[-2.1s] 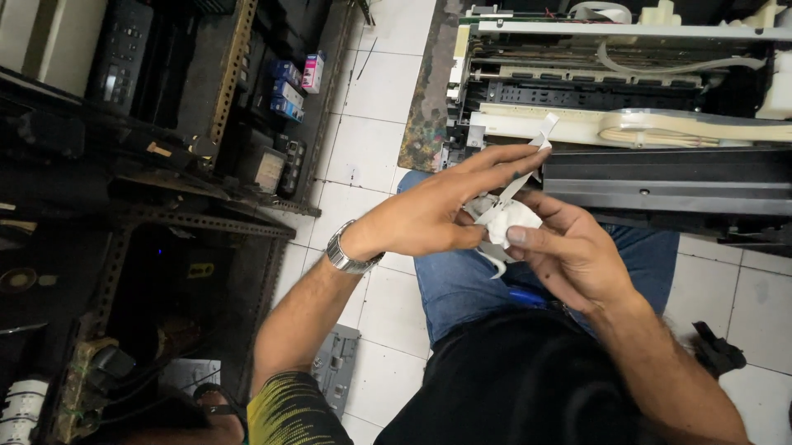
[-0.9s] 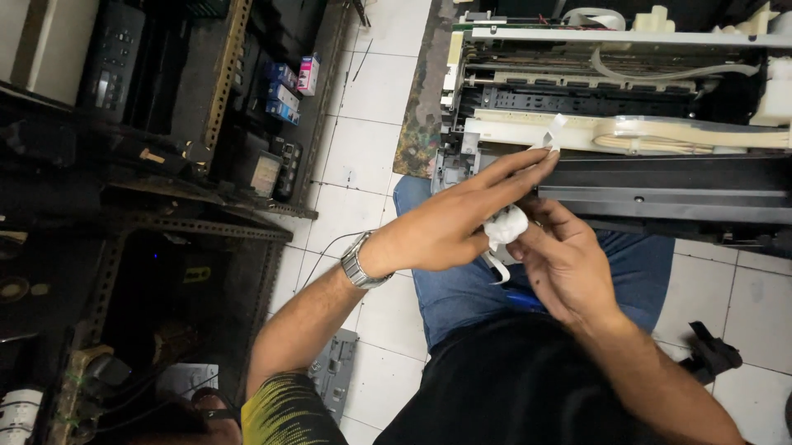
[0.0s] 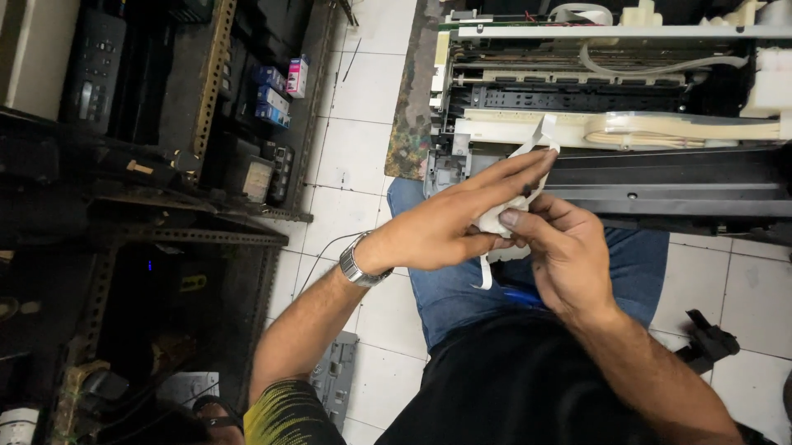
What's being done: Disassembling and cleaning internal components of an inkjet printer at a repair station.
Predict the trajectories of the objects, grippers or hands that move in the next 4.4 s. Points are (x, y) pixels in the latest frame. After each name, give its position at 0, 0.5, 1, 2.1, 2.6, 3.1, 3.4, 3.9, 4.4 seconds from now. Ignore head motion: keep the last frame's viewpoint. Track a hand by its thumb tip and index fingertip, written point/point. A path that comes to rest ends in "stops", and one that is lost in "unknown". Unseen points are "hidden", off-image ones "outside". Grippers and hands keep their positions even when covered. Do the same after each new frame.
crumpled white tissue: (500, 222) (527, 174) (534, 154) (478, 228) (468, 227) (482, 213) (509, 179) (528, 171) (553, 220)
white flat ribbon cable: (540, 183) (499, 221) (491, 214) (491, 173) (500, 191) (513, 185) (481, 219) (497, 201) (503, 169)
left hand: (501, 241)/(550, 158) (498, 248)/(515, 145) (475, 254)/(487, 161) (464, 226)/(467, 162) (461, 234)/(461, 170) (463, 247)/(465, 183) (463, 247)/(464, 184) (474, 227)/(482, 224) (491, 208)/(514, 185)
right hand: (510, 216)/(515, 216) (530, 187)/(537, 180) (536, 162)/(535, 155) (486, 229)/(484, 210) (465, 226)/(473, 215) (483, 206)/(494, 201) (505, 182)/(517, 183) (538, 177)/(523, 175) (569, 217)/(545, 198)

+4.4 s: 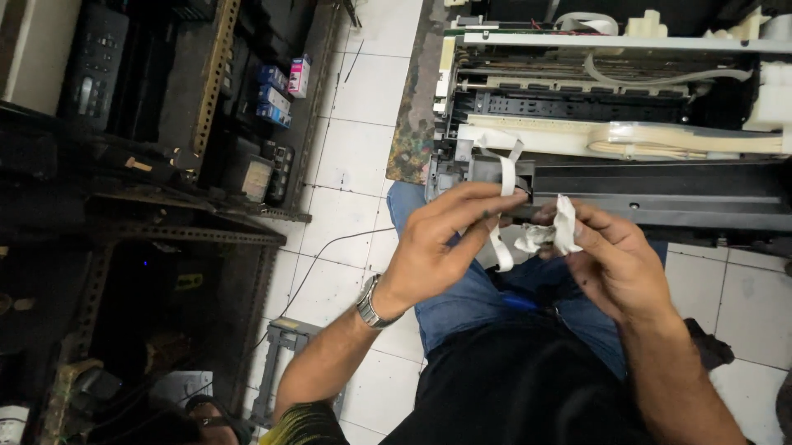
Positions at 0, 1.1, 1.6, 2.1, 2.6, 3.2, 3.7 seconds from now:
crumpled white tissue: (554, 230) (523, 243) (524, 240) (527, 239) (528, 237) (527, 228) (521, 234)
white flat ribbon cable: (507, 180) (532, 176) (527, 175) (523, 172) (523, 174) (528, 172) (529, 184)
left hand: (494, 219)/(518, 196) (503, 227)/(545, 193) (513, 215)/(542, 188) (528, 208)/(538, 185) (529, 206)/(539, 190) (540, 201)/(544, 184) (545, 192)/(544, 170)
right hand: (571, 228)/(546, 208) (527, 229)/(525, 202) (529, 223)/(535, 209) (531, 221)/(541, 199) (538, 218)/(550, 204) (533, 214)/(535, 206) (533, 222)/(539, 226)

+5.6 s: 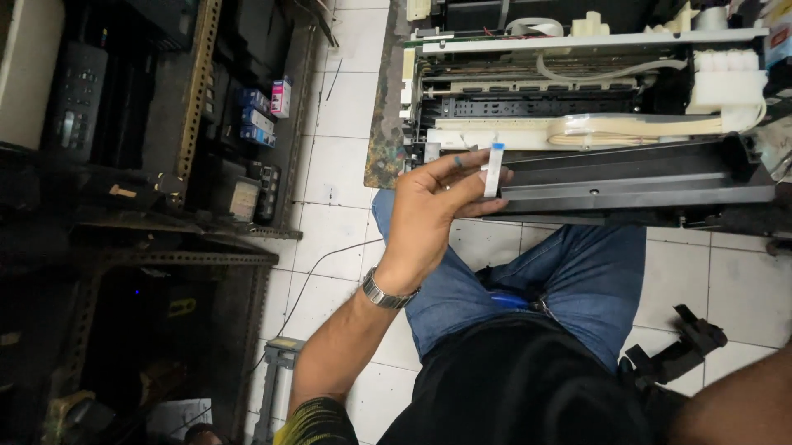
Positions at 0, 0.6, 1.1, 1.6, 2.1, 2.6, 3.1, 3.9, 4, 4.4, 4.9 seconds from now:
white flat ribbon cable: (494, 176) (504, 169) (461, 172) (450, 176) (486, 177) (600, 216) (501, 279) (464, 251) stops
left hand: (495, 173)/(492, 148) (498, 171)/(496, 147) (446, 163)/(465, 155) (417, 166)/(447, 164) (439, 163)/(467, 167) (412, 174)/(424, 156) (419, 210)/(422, 198) (421, 190)/(432, 183) stops

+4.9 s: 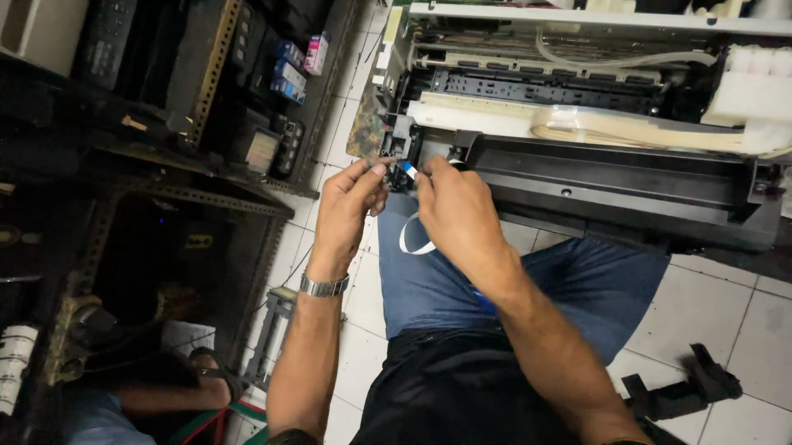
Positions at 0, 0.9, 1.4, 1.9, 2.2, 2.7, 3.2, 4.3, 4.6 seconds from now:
white flat ribbon cable: (407, 241) (400, 233) (395, 165) (332, 152) (296, 151) (333, 171) (382, 177) (402, 178) (396, 168)
long black printer front panel: (604, 188) (604, 188) (604, 188) (604, 188) (559, 193) (565, 188) (571, 187) (531, 216) (528, 215)
left hand: (381, 169)/(393, 162) (385, 166)/(392, 165) (362, 148)/(364, 155) (263, 120)/(267, 130) (225, 118)/(230, 131) (274, 147)/(276, 158) (274, 176)/(263, 162) (377, 175)/(390, 159) (354, 157)/(369, 147)
right hand: (419, 177)/(424, 176) (413, 170)/(421, 164) (427, 169)/(431, 163) (443, 202)/(461, 162) (458, 213)/(476, 161) (529, 233)/(533, 131) (559, 205)/(542, 159) (519, 238)/(500, 198) (517, 235)/(497, 199)

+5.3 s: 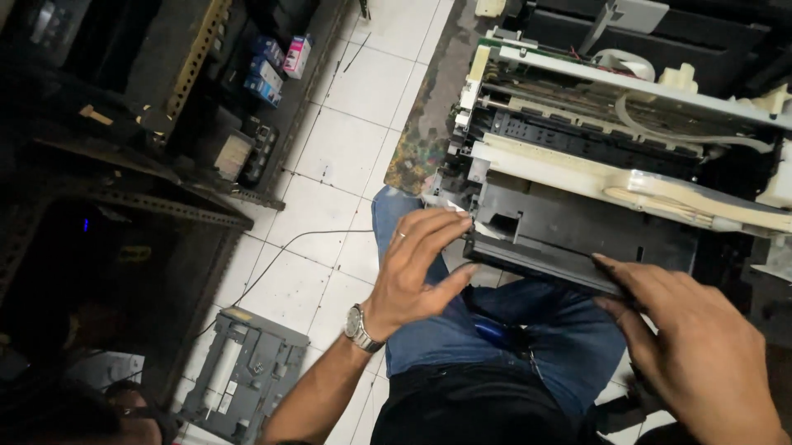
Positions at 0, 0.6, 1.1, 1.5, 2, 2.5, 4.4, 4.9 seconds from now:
white flat ribbon cable: (463, 215) (482, 224) (499, 231) (496, 231) (503, 234) (508, 230) (489, 238) hidden
long black printer front panel: (606, 272) (648, 267) (692, 290) (670, 291) (693, 296) (678, 289) (614, 292) (609, 281)
left hand: (478, 266)/(467, 223) (508, 254)/(511, 212) (508, 258)/(509, 241) (505, 259)/(502, 240) (512, 271)/(505, 246) (515, 270)/(508, 242) (477, 269)/(499, 230) (473, 251)/(485, 229)
right hand: (603, 306)/(602, 257) (603, 290)/(597, 255) (657, 357)/(697, 357) (685, 354)/(709, 335) (708, 342)/(715, 343) (711, 328)/(730, 332) (732, 324)/(695, 336) (736, 328)/(707, 319)

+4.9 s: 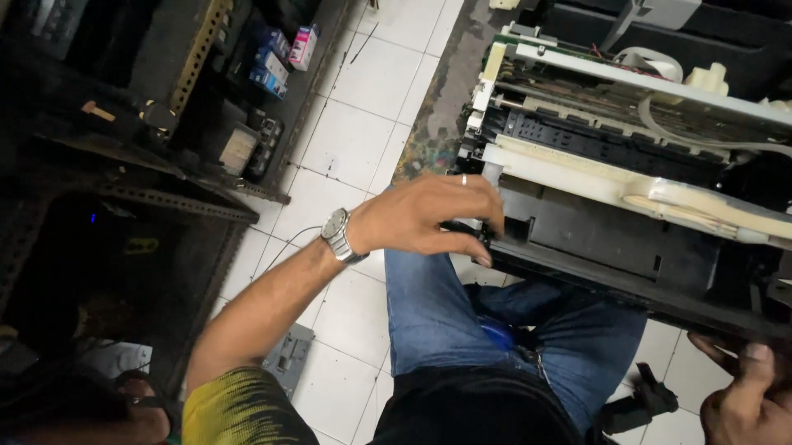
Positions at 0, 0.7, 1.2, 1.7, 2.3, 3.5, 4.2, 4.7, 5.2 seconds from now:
long black printer front panel: (631, 292) (630, 289) (638, 288) (633, 276) (615, 268) (593, 272) (594, 270) (683, 297) (646, 294)
left hand: (485, 257)/(499, 233) (498, 261)/(507, 236) (498, 277)/(507, 214) (473, 268)/(499, 210) (474, 260)/(498, 212) (458, 265)/(497, 210) (474, 257)/(500, 215) (586, 315)/(602, 271) (787, 363)/outside
right hand: (763, 340)/(732, 329) (759, 338)/(711, 345) (754, 378)/(697, 329) (662, 360)/(692, 303) (595, 319)/(580, 269) (584, 291)/(597, 255) (574, 292)/(601, 270) outside outside

